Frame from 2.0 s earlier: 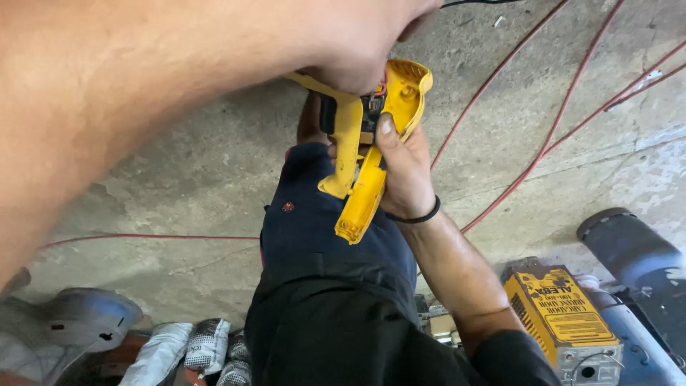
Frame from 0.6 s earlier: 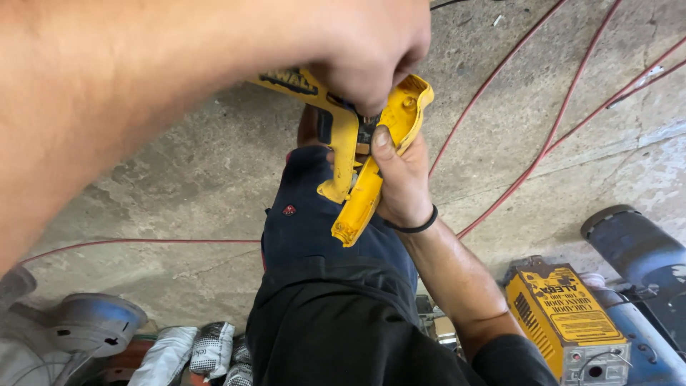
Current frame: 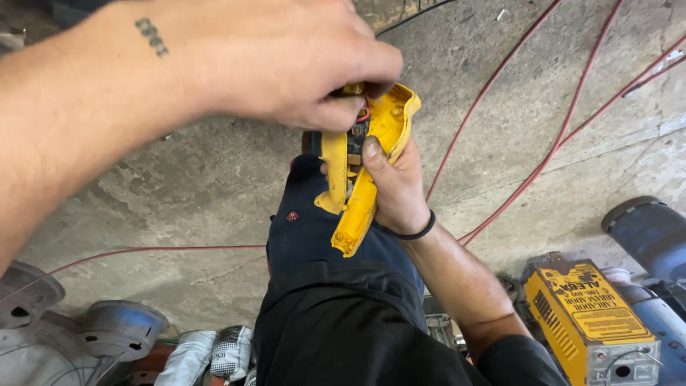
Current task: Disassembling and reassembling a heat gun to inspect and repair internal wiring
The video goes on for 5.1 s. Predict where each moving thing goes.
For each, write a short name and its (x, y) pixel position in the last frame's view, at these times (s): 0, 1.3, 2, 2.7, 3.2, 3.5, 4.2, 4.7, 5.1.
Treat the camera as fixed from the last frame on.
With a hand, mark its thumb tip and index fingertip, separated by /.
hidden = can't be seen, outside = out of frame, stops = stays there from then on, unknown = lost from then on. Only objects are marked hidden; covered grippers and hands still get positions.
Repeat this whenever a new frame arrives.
yellow and black DeWalt drill: (334, 139) outside outside outside outside outside outside outside outside
yellow handle cover: (377, 166) (380, 166) (378, 161) (377, 155) (380, 152) (379, 155) (381, 153) stops
left hand: (355, 110)/(358, 92) (341, 90)/(345, 99) (356, 82)/(352, 72) (364, 99)/(363, 55) (355, 102)/(357, 75) (346, 84)/(350, 71) (337, 72)/(350, 70) (316, 81)/(361, 82) (354, 116)/(361, 80)
right hand: (369, 146)/(361, 119) (369, 144)/(372, 113) (367, 143)/(376, 103) (368, 134)/(375, 101) (364, 141)/(374, 100) (360, 143)/(374, 106) stops

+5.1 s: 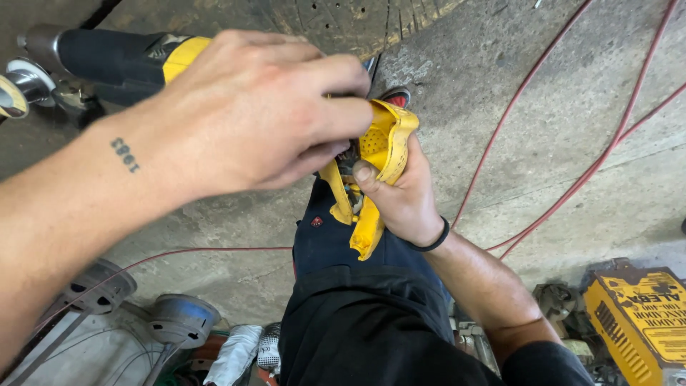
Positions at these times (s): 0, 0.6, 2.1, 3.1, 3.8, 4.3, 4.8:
yellow and black DeWalt drill: (188, 56) (181, 76) (255, 120) (190, 88) (202, 88) (206, 88) (211, 88)
yellow handle cover: (384, 177) (378, 173) (367, 156) (317, 136) (324, 148) (321, 160) (332, 167)
left hand: (340, 150)/(342, 119) (335, 137)/(333, 109) (272, 168)/(266, 62) (266, 149)/(251, 55) (275, 157)/(287, 52) (275, 147)/(289, 83) (277, 154)/(302, 92)
right hand: (359, 171)/(377, 130) (354, 165)/(372, 123) (332, 180)/(374, 109) (283, 149)/(330, 82) (304, 150)/(337, 88) (299, 166)/(335, 117) (347, 160)/(344, 118)

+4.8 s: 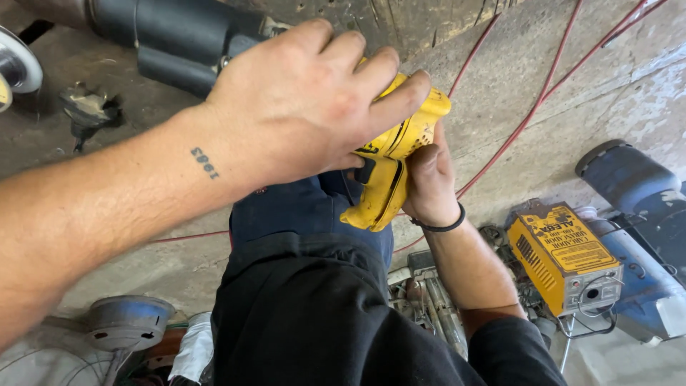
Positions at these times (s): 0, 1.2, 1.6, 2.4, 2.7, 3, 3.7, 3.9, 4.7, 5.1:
yellow and black DeWalt drill: (279, 70) (280, 64) (280, 64) (283, 78) (284, 68) (276, 72) (269, 49) (259, 43) (263, 24) (262, 45)
yellow handle cover: (409, 152) (416, 151) (412, 151) (410, 150) (406, 152) (395, 157) (397, 157) (376, 164) (404, 121) (396, 128)
left hand: (364, 143)/(418, 79) (354, 153)/(430, 76) (359, 142)/(422, 77) (388, 103)/(420, 74) (395, 99)/(420, 74) (404, 100)/(412, 79) (380, 97)/(401, 88) (377, 108)/(393, 96) (350, 141)/(403, 37) (357, 134)/(404, 25)
right hand: (441, 146)/(412, 101) (439, 159)/(429, 103) (426, 156)/(430, 102) (408, 156)/(399, 105) (412, 151)/(388, 114) (387, 154)/(379, 108) (577, 165)/(573, 64) (509, 167)/(450, 21) (471, 113)/(391, 99) (413, 146)/(345, 182)

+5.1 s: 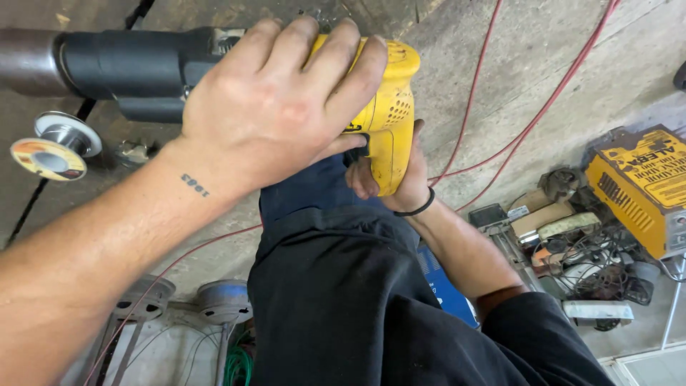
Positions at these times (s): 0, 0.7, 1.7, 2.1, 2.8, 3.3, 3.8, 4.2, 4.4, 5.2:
yellow and black DeWalt drill: (257, 80) (280, 71) hidden hidden hidden hidden hidden hidden hidden hidden
yellow handle cover: (399, 123) (410, 114) outside outside hidden hidden hidden hidden hidden hidden
left hand: (359, 142)/(370, 43) (363, 128)/(392, 21) unknown
right hand: (426, 130)/(364, 178) (449, 102)/(354, 140) outside unknown

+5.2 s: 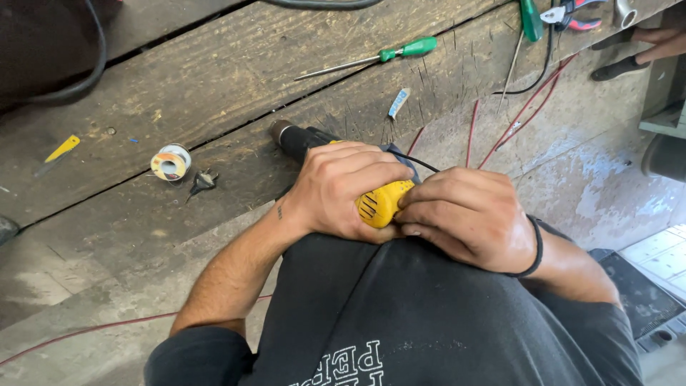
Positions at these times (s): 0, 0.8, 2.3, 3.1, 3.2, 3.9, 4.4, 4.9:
yellow and black DeWalt drill: (327, 157) (334, 155) (331, 158) (334, 157) (333, 155) (332, 155) (328, 155) (348, 174)
yellow handle cover: (388, 202) (397, 197) (386, 215) (385, 212) (384, 212) (385, 212) (385, 214) (432, 224)
small dark screw: hidden hidden hidden hidden hidden hidden (392, 234) (415, 228)
left hand: (407, 224)/(407, 175) (413, 245)/(410, 168) (387, 255)/(402, 185) (391, 254)/(404, 186) (391, 252)/(403, 186) (390, 254)/(403, 185) (388, 250)/(401, 186) (415, 237)/(422, 194)
right hand: (406, 228)/(401, 213) (403, 223)/(421, 205) (393, 254)/(402, 230) (390, 241)/(405, 226) (391, 246)/(402, 226) (405, 242)/(398, 228) (388, 253)/(412, 225) (421, 73)/(419, 49)

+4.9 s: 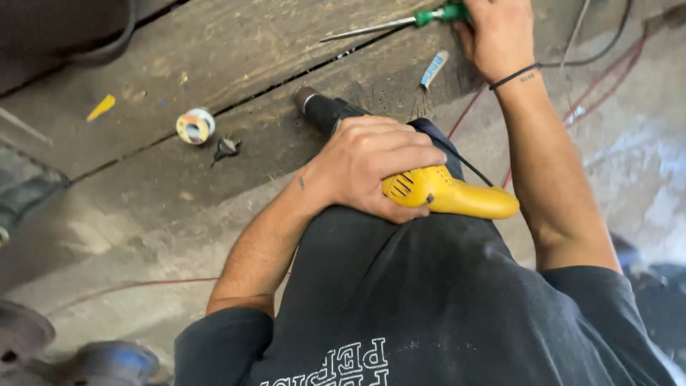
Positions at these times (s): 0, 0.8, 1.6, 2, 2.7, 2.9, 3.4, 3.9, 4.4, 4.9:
yellow and black DeWalt drill: (359, 134) (411, 92) (397, 50) (408, 50) (401, 57) (394, 61) (397, 60) (400, 61) (402, 61) (396, 64)
yellow handle cover: (450, 195) (484, 102) (471, 88) (480, 86) (451, 78) (447, 83) (449, 83) (449, 87) (452, 88) (446, 88)
green-handled screwdriver: (422, 18) (643, 149) (571, 103) (562, 84) (588, 48) (600, 48) (604, 42) (603, 48) (589, 50) (563, 56)
left hand: (430, 208)/(441, 159) (464, 76)/(466, 65) (474, 30)/(452, 35) (476, 35)/(486, 21) (480, 47)/(478, 33) (478, 45)/(472, 36) (478, 57)/(479, 49) (480, 55)/(481, 46) (483, 52)/(484, 44) (475, 56)/(479, 52)
right hand: (460, 32)/(459, 2) (674, 192)/outside (565, 137)/(565, 111) (566, 111)/(558, 85) (585, 61)/(580, 40) (602, 57)/(590, 41) (608, 47)/(596, 36) (607, 52)/(594, 42) (597, 54)/(586, 41) (592, 56)/(577, 55)

